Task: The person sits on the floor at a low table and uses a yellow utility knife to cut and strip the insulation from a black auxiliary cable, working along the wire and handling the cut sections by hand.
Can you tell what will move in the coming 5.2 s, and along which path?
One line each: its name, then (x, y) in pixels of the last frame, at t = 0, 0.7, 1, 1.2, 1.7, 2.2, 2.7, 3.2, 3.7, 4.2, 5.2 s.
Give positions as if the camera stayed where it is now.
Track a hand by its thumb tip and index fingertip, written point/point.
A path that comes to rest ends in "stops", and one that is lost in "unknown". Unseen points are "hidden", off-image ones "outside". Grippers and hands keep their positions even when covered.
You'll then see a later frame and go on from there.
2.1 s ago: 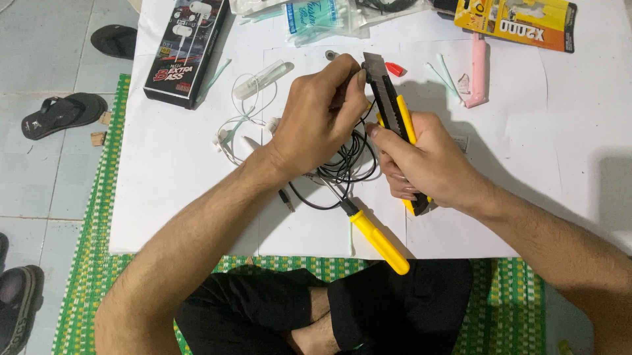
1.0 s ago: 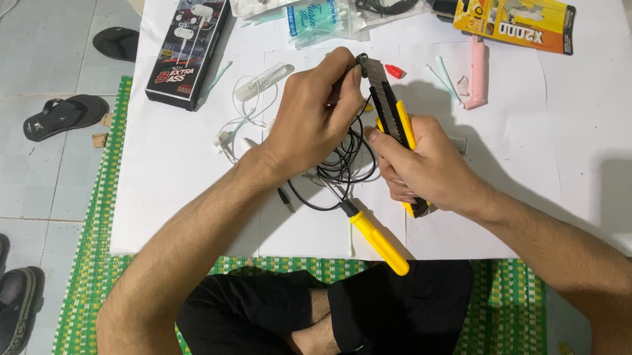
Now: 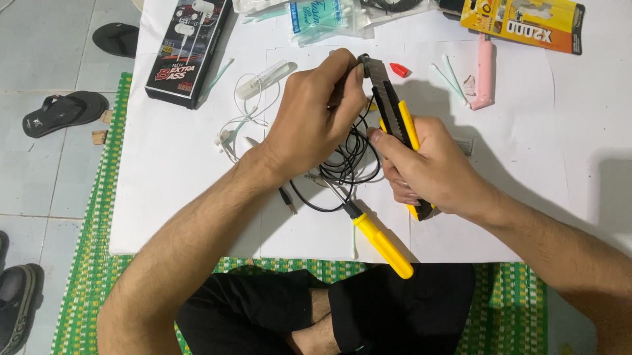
yellow and black utility knife: (397, 128) (396, 131) (395, 131) (395, 130) (395, 128) (394, 126) (394, 128) (393, 128) (394, 127) (405, 121) (420, 107)
left hand: (360, 79)/(360, 87) (364, 80)/(361, 90) (361, 77)/(358, 96) (358, 79)/(352, 98) (359, 82)/(360, 103) (354, 75)/(361, 98) (357, 80)/(360, 103) (353, 75)/(360, 99) (354, 77)/(360, 102) (350, 76)/(355, 111) (364, 101)/(361, 102)
right hand: (377, 139)/(396, 159) (375, 139)/(395, 166) (374, 142)/(393, 163) (374, 142)/(394, 163) (377, 139)/(389, 165) (379, 136)/(387, 164) (377, 138)/(390, 175) (377, 137)/(388, 171) (377, 138)/(389, 172) (385, 124)/(395, 158) (393, 109)/(392, 119)

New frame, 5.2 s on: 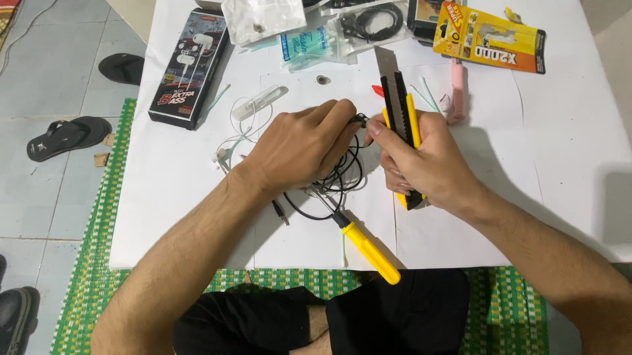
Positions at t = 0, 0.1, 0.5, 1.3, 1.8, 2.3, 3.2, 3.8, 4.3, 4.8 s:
yellow and black utility knife: (399, 126) (401, 123) (398, 126) (382, 142) (381, 146) (379, 149) stops
left hand: (348, 121)/(345, 122) (347, 122)/(348, 125) (346, 126)/(347, 132) (331, 104)/(343, 108) (337, 107)/(347, 111) (341, 106)/(346, 108) (337, 104)/(346, 111) (340, 100)/(348, 105) stops
right hand: (374, 128)/(375, 137) (375, 128)/(375, 136) (373, 132)/(374, 141) (364, 140)/(371, 166) (359, 143)/(375, 169) (358, 145)/(375, 176) (357, 147)/(375, 185) (354, 145)/(376, 188) stops

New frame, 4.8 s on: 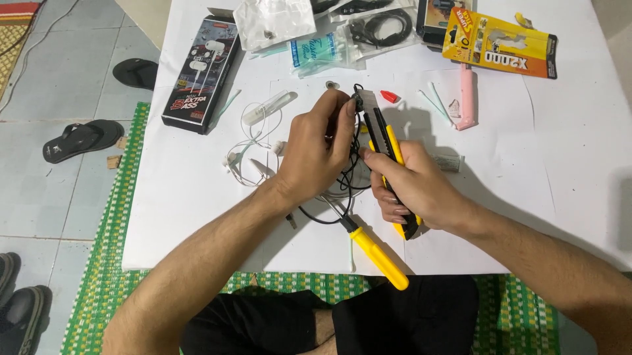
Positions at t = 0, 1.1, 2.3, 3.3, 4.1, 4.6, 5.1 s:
left hand: (348, 105)/(355, 110) (348, 107)/(350, 118) (343, 104)/(354, 116) (348, 107)/(354, 113) (345, 115)/(347, 125) (343, 110)/(351, 128) (346, 105)/(357, 120)
right hand: (362, 151)/(386, 193) (362, 152)/(386, 191) (362, 155)/(386, 196) (365, 158)/(389, 194) (362, 162)/(397, 202) (363, 161)/(398, 203) (365, 154)/(391, 197)

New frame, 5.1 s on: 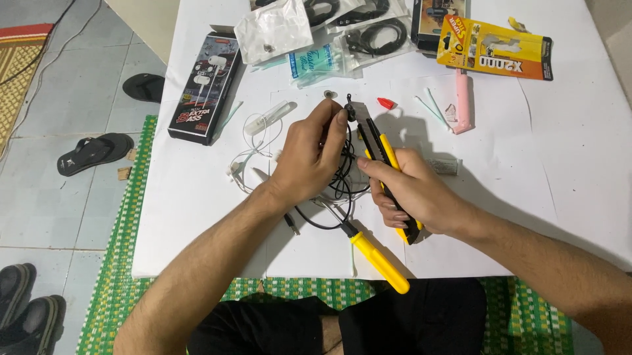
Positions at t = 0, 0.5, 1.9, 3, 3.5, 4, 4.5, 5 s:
left hand: (339, 115)/(351, 129) (337, 115)/(349, 132) (344, 122)/(351, 137) (342, 121)/(350, 127) (343, 121)/(350, 128) (350, 131)/(352, 137) (342, 119)/(354, 136) (345, 116)/(352, 132)
right hand: (360, 161)/(387, 202) (361, 163)/(387, 199) (359, 163)/(390, 202) (359, 163)/(391, 203) (360, 164)/(394, 206) (362, 165)/(400, 208) (362, 159)/(389, 202) (362, 158)/(391, 201)

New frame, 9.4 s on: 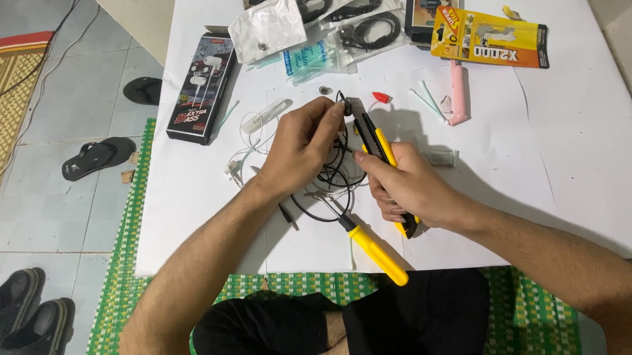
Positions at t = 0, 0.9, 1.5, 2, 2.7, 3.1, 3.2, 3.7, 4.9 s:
left hand: (335, 107)/(347, 132) (336, 110)/(344, 130) (336, 106)/(349, 132) (339, 113)/(349, 133) (333, 105)/(347, 123) (333, 108)/(345, 120) (334, 110)/(344, 121) (338, 117)/(344, 128) (340, 125)/(345, 135)
right hand: (358, 154)/(380, 192) (358, 156)/(382, 194) (357, 154)/(384, 195) (359, 155)/(385, 198) (356, 155)/(383, 197) (355, 157)/(384, 199) (355, 158)/(386, 201) stops

